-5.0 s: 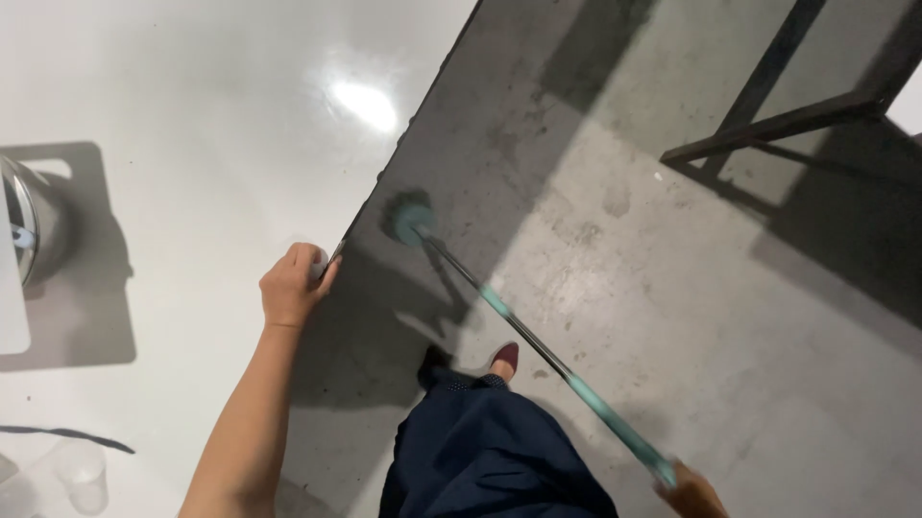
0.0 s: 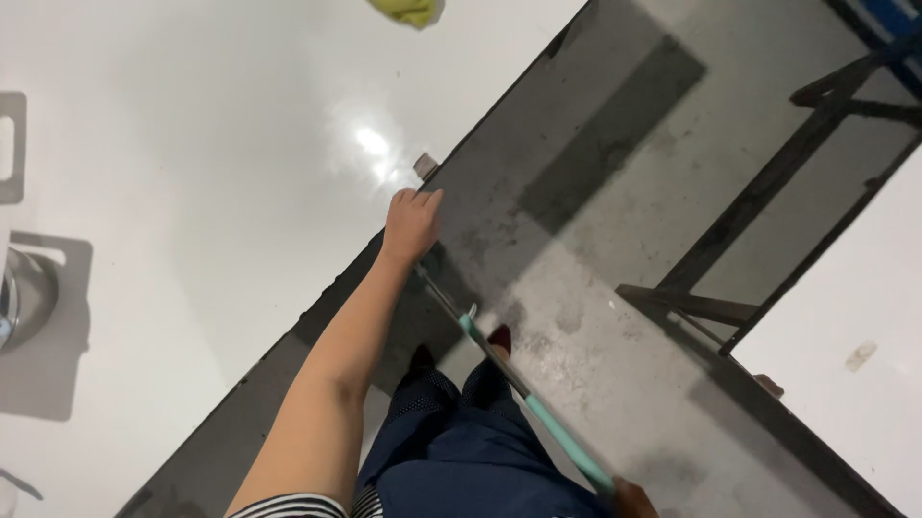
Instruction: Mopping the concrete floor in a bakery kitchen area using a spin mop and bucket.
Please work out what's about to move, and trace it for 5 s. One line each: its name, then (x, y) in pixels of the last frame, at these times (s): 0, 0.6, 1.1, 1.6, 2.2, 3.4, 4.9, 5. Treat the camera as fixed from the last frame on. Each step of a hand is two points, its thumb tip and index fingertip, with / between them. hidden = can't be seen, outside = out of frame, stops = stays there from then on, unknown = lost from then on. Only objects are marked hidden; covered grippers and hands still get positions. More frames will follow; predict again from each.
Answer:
teal spin mop: hidden (424, 271) (447, 279) (469, 287) (477, 246) (502, 154) (615, 203) (633, 218)
left hand: (430, 213)/(436, 185) (437, 185)/(434, 150) (442, 177)/(434, 143) (442, 187)/(436, 153) (434, 187)/(433, 155) (431, 189)/(421, 157) (420, 198)/(418, 164) (422, 195)/(422, 161)

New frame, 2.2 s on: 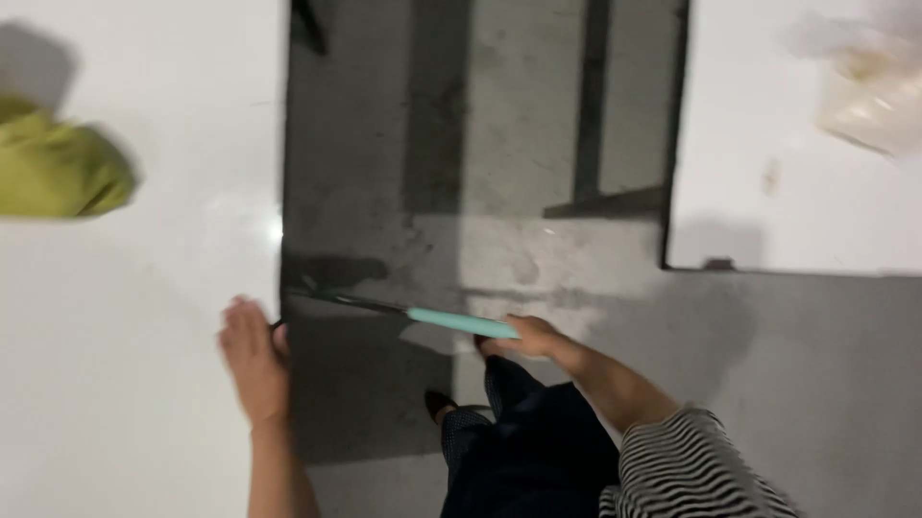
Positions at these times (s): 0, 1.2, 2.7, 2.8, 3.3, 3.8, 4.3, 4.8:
teal spin mop: (382, 307) (329, 215) (467, 180) (493, 182) outside outside outside outside
left hand: (279, 328)/(248, 303) (275, 337)/(238, 314) (276, 346)/(245, 318) (276, 341)/(245, 313) (323, 18)/outside outside outside outside
right hand: (498, 344)/(501, 326) (427, 273)/(429, 257) (585, 310)/(586, 266) (600, 336)/(607, 292) (472, 109)/(486, 78) (513, 33)/outside (476, 60)/(486, 23) outside

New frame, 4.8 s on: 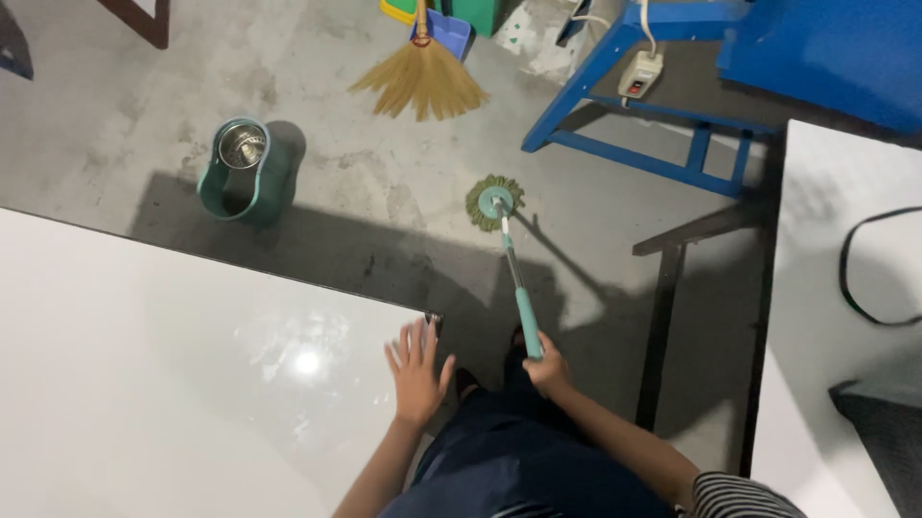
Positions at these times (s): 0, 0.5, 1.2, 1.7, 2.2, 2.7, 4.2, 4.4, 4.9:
teal spin mop: (514, 269) (517, 91) (506, 235) (459, 259) (660, 364) (569, 411) outside outside outside
left hand: (451, 358)/(430, 325) (427, 316)/(419, 307) (433, 303)/(426, 298) (428, 299)/(416, 302) (428, 297)/(416, 299) (493, 502)/(486, 473) outside outside outside
right hand: (526, 362)/(538, 328) (518, 156)/(532, 142) (567, 338)/(565, 290) (529, 329)/(518, 305) (658, 484)/(683, 450) outside/(611, 486) outside outside outside

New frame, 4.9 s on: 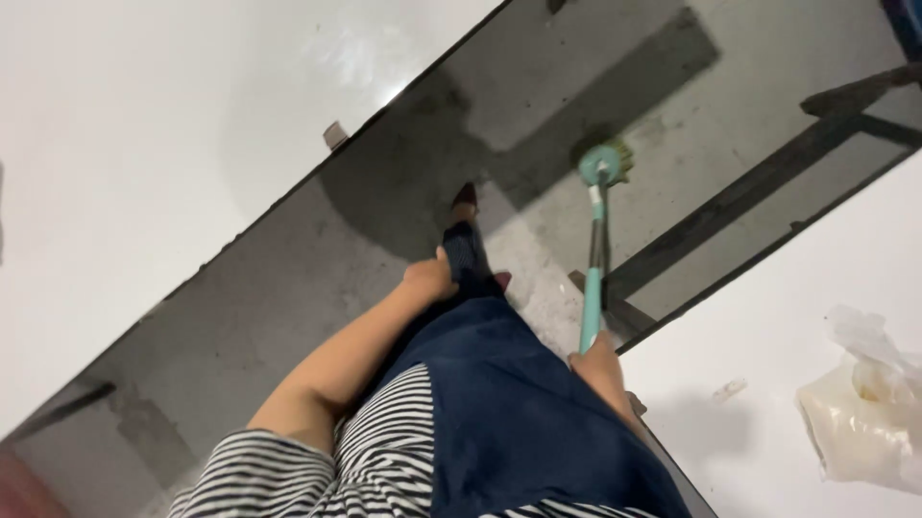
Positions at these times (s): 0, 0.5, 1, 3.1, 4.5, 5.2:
teal spin mop: (596, 248) (513, 231) (494, 215) (504, 283) (462, 342) (362, 329)
left hand: (454, 287)/(437, 243) (454, 258)/(437, 221) (417, 241)/(399, 199) (357, 160)/(342, 113) (387, 479)/(394, 473) outside
right hand: (574, 354)/(601, 334) (540, 341)/(550, 317) (506, 343)/(523, 313) (556, 409)/(563, 408) (545, 441)/(553, 433) (453, 407)/(462, 401)

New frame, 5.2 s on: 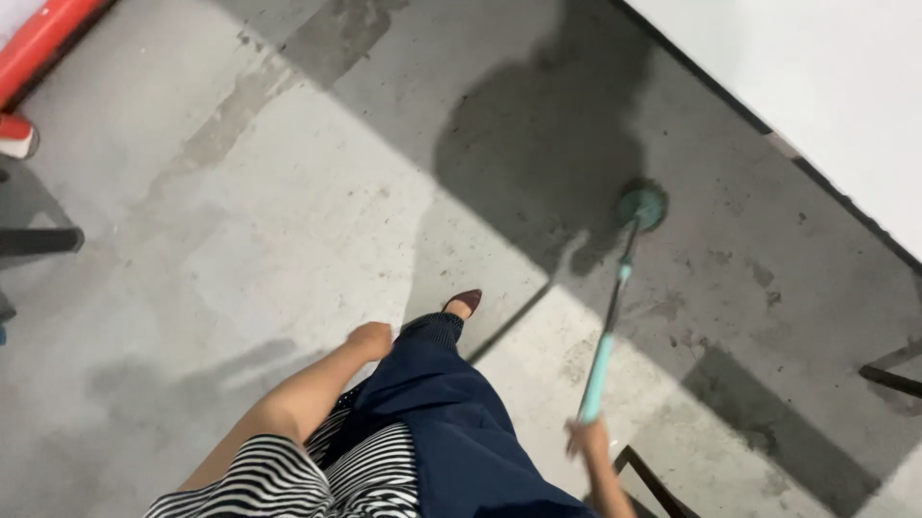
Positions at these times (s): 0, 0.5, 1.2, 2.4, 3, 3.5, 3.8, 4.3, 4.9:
teal spin mop: (615, 302) (474, 258) (245, 185) (31, 158) (116, 96) (168, 73) (201, 58) (26, 270) outside
left hand: (387, 343)/(386, 341) (359, 402)/(360, 398) (148, 362)/(153, 361) (130, 267)/(140, 269) (78, 167)/(90, 170) (108, 176)/(122, 179) (78, 218)/(94, 217) (23, 351)/(38, 349) (86, 314)/(93, 306)

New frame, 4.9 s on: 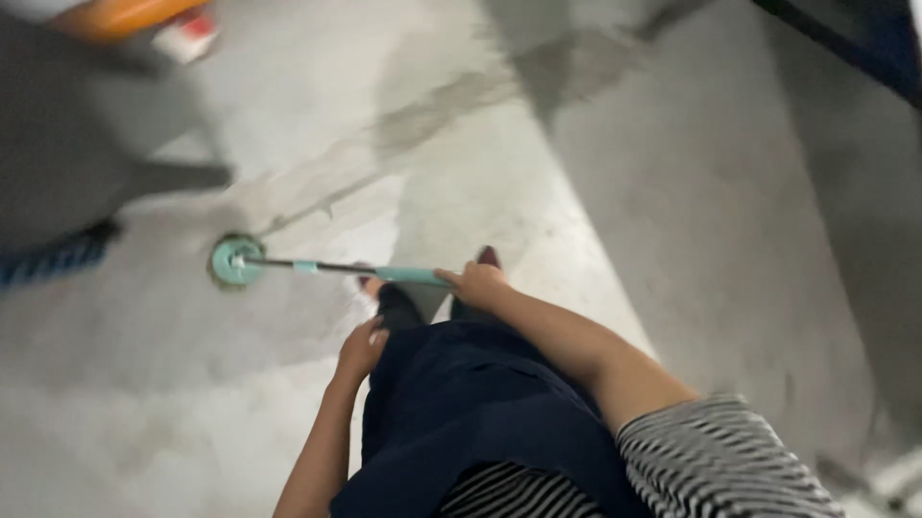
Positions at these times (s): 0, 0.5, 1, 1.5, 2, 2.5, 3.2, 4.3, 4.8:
teal spin mop: (339, 268) (695, 240) (633, 207) (344, 390) (271, 437) (638, 347) (653, 339) (507, 454) (756, 394)
left hand: (386, 331)/(379, 317) (448, 344)/(440, 330) (424, 368)/(421, 356) (393, 420)/(379, 386) (351, 416)/(331, 396) (523, 419)/(514, 397) (510, 454)/(506, 434) (524, 453)/(512, 438) (705, 494)/(705, 461)
right hand: (455, 289)/(439, 273) (787, 334)/(787, 304) (614, 304)/(638, 281) (444, 444)/(432, 408) (373, 442)/(338, 432) (749, 467)/(746, 429) (663, 440)/(686, 414) (574, 511)/(556, 472) (834, 510)/(842, 484)

